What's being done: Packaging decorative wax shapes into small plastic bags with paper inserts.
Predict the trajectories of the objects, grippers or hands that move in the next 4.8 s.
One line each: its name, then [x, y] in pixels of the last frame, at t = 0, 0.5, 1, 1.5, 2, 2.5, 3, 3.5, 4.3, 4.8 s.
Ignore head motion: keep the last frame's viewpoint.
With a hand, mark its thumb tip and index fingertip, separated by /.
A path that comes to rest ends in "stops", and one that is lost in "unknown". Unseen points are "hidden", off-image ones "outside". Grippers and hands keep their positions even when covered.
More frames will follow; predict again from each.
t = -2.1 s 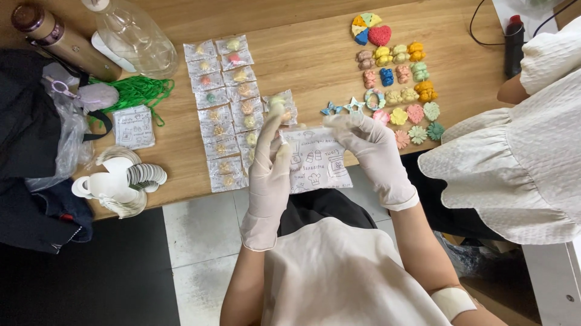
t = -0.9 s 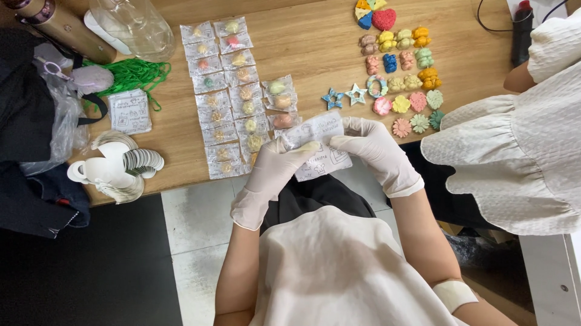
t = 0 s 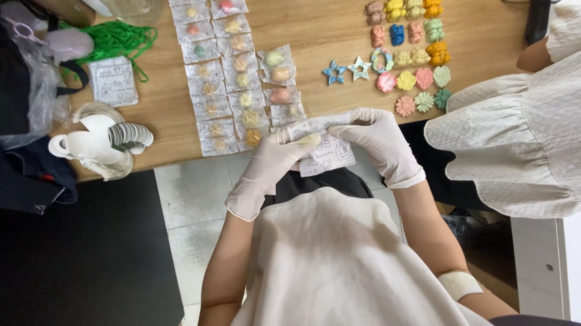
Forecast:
printed plastic bag with orange wax flower: [321, 145] [319, 192] [319, 199] [318, 198] [311, 166] [300, 73] [278, 60] [272, 62] [274, 42] [274, 42]
small printed plastic bag: hidden hidden hidden hidden hidden hidden hidden hidden [133, 111] [128, 96]
left hand: [314, 140]/[316, 132] [310, 186]/[312, 183] [308, 197]/[315, 191] [320, 221]/[315, 188] [306, 167]/[307, 159] [252, 143]/[251, 135] [233, 162]/[231, 153] [237, 160]/[235, 151] [150, 125]/[138, 117] [143, 103]/[142, 107]
right hand: [334, 133]/[331, 124] [327, 186]/[323, 177] [336, 197]/[327, 191] [342, 207]/[325, 190] [322, 158]/[316, 158] [311, 70]/[308, 71] [282, 53]/[283, 54] [276, 58]/[283, 54] [334, 100]/[335, 91] [351, 105]/[347, 98]

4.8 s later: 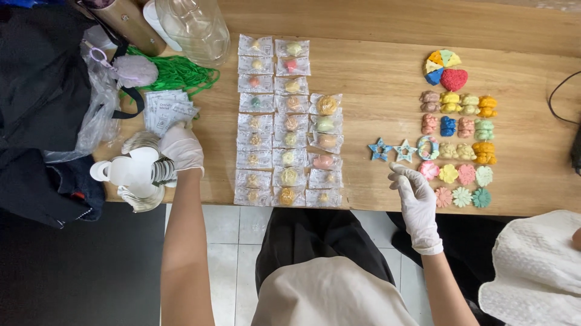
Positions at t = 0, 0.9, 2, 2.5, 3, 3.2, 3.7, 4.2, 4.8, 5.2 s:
small printed plastic bag: [172, 115] [329, 215] [347, 219] [359, 215] [363, 206] [358, 206] [354, 201] [363, 205] stops
left hand: [185, 125]/[182, 128] [321, 208]/[321, 193] [360, 224]/[334, 202] [366, 218]/[351, 187] [364, 217]/[356, 182] [359, 209]/[346, 176] [356, 203]/[330, 174] [357, 198]/[357, 168] [349, 205]/[365, 171] [355, 202]/[354, 168]
right hand: [398, 178]/[394, 169] [351, 226]/[361, 208] [372, 235]/[374, 222] [376, 231]/[380, 221] [380, 227]/[387, 205] [371, 233]/[374, 215] [373, 230]/[374, 216] [367, 218]/[377, 200] [374, 210]/[379, 202] [375, 211]/[381, 206]

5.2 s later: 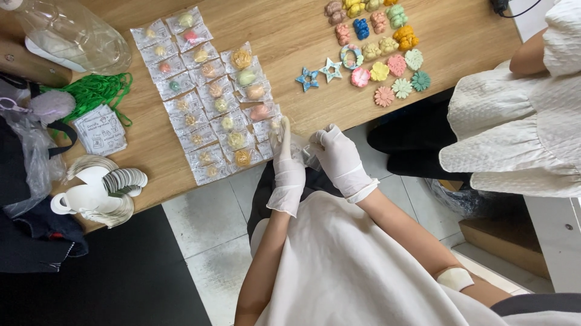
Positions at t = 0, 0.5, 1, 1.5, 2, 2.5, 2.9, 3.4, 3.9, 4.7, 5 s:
small printed plastic bag: [302, 149] [304, 145] [296, 152] [260, 156] [257, 151] [258, 139] [256, 143] [256, 141] [265, 143] [292, 141] [291, 137]
pink wax daisy: [384, 96] [384, 96] [384, 96] [377, 98] [370, 111] [281, 165] [271, 176] [279, 165] [282, 153] [276, 146] [273, 139]
left hand: [298, 149]/[281, 119] [289, 134]/[283, 127] [280, 136]/[292, 134] [238, 145]/[258, 133] [234, 139]/[256, 125] [231, 131]/[239, 105] [230, 136]/[231, 105] [222, 141]/[236, 102] [238, 147]/[242, 104] [275, 135]/[279, 114] [277, 140]/[282, 122]
right hand: [312, 148]/[314, 142] [320, 145]/[319, 138] [324, 152]/[331, 128] [378, 110]/[383, 83] [363, 120]/[376, 107] [291, 180]/[283, 162] [284, 189]/[275, 173] [285, 182]/[289, 156] [299, 165]/[298, 148] [292, 153]/[304, 133] [285, 151]/[296, 131]

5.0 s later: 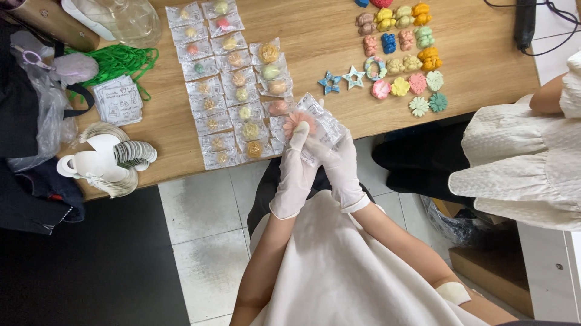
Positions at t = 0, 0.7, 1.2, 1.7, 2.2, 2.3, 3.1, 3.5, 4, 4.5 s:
small printed plastic bag: [315, 128] [324, 139] [340, 155] [342, 147] [339, 140] [339, 140] [323, 142] [324, 148] [324, 146] [327, 151]
pink wax daisy: [300, 126] [318, 146] [329, 167] [332, 162] [332, 155] [332, 155] [324, 158] [325, 162] [321, 157] [323, 157]
left hand: [302, 128]/[308, 111] [273, 144]/[270, 111] [321, 156]/[327, 143] [326, 151]/[327, 130] [316, 141]/[318, 135] [315, 143]/[316, 133] [320, 144]/[317, 131] [320, 147]/[320, 141] [313, 139]/[316, 134] [307, 142]/[312, 137]
right hand: [308, 140]/[320, 122] [338, 151]/[341, 138] [361, 136]/[356, 128] [349, 130]/[343, 124] [347, 129]/[339, 122] [348, 128]/[339, 121] [334, 145]/[325, 130] [333, 142]/[326, 132] [333, 140]/[327, 129] [341, 138]/[332, 128]

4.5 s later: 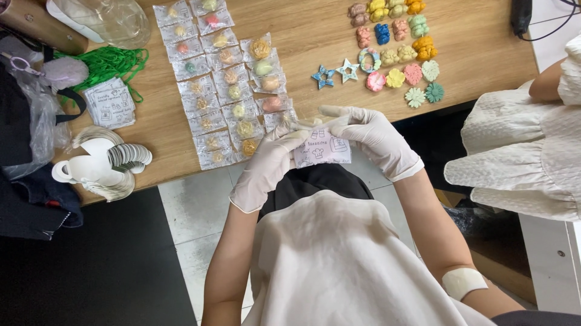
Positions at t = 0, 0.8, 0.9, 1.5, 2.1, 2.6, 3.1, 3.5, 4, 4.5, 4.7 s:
small printed plastic bag: [320, 143] [322, 149] [318, 148] [301, 64] [262, 36] [260, 46] stops
pink wax daisy: [317, 149] [318, 154] [317, 152] [301, 64] [263, 38] [260, 46] stops
small printed plastic bag: hidden hidden hidden hidden hidden hidden hidden hidden [138, 128] [138, 125] [159, 143]
left hand: [302, 135]/[307, 130] [311, 144]/[304, 141] [310, 146]/[304, 139] [259, 141]/[269, 134] [239, 163]/[244, 155] [244, 157]/[250, 151] [214, 164]/[214, 157] [168, 131]/[149, 126] [146, 140]/[146, 141] [143, 133]/[143, 134] [164, 157]/[161, 158]
right hand: [336, 130]/[327, 120] [347, 142]/[337, 137] [341, 157]/[327, 138] [309, 68]/[306, 54] [266, 36]/[262, 29] [264, 46]/[258, 35] [275, 20]/outside [353, 93]/[353, 83] [383, 111]/[382, 104] [300, 122]/[292, 106] [287, 108]/[280, 95]

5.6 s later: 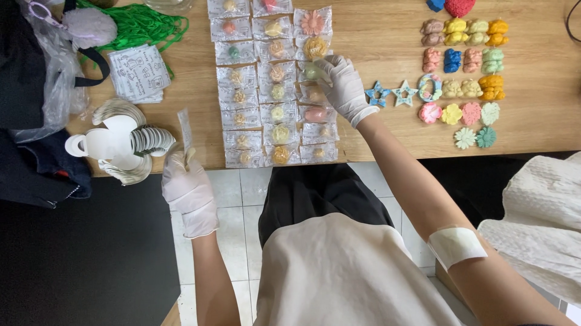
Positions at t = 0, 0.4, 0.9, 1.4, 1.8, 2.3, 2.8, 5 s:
small printed plastic bag: [312, 23] [312, 23] [312, 23] [312, 23] [311, 25] [307, 30] [322, 29] [322, 29]
small printed plastic bag: [185, 132] [187, 131] [190, 130] [191, 130] [193, 130] [205, 119] [291, 140] [355, 154]
left hand: [191, 151]/[185, 147] [192, 150]/[186, 145] [195, 150]/[187, 144] [196, 149]/[188, 143] [198, 151]/[190, 142] [210, 141]/[206, 137] [274, 147]/[274, 137] [347, 148]/[354, 141]
right hand: [320, 80]/[315, 62] [318, 79]/[311, 61] [319, 56]/[312, 34] [317, 59]/[305, 48] [315, 37]/[306, 12] [311, 47]/[303, 23] [306, 145]/[319, 106] [367, 199]/[367, 183]

